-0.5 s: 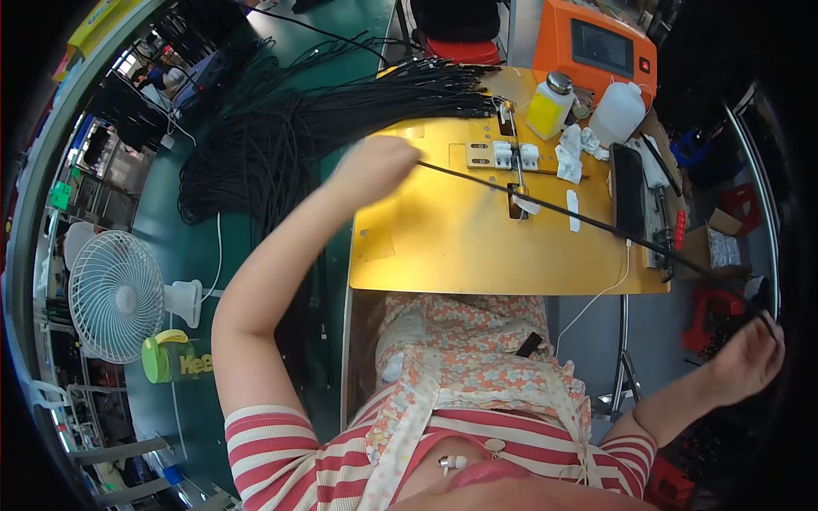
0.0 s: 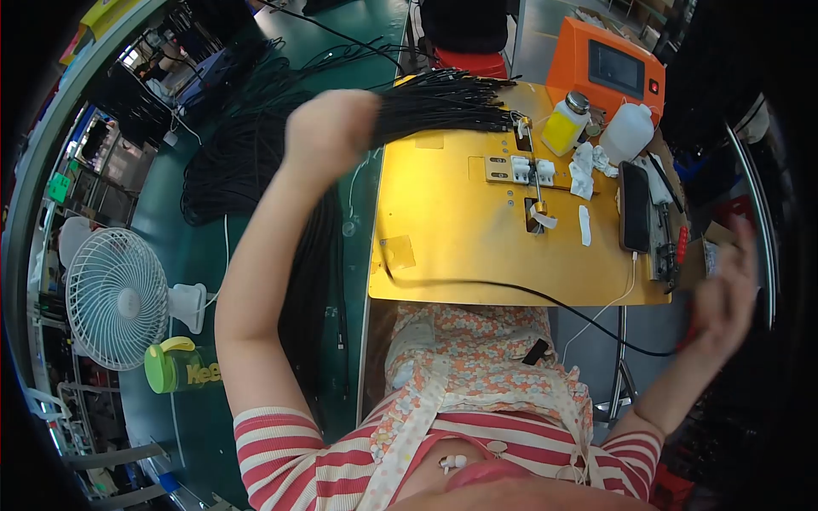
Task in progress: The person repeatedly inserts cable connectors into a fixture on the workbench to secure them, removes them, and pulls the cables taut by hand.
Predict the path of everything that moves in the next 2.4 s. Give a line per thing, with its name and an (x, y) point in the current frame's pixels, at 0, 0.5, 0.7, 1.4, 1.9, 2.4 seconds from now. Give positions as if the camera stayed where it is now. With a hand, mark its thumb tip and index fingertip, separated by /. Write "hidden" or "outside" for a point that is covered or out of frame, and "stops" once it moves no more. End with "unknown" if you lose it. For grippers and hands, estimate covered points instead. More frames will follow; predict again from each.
long black cable: (562, 305) (568, 294) (595, 301) (597, 277) (708, 349) (784, 246)
left hand: (363, 117)/(375, 105) (424, 136)/(429, 129) (401, 106)/(401, 102) (600, 201)/(639, 199) (638, 299)/(623, 308) unknown
right hand: (732, 287)/(728, 236) (680, 406)/(677, 393) (726, 432)/(727, 423) (570, 270)/(559, 271) unknown

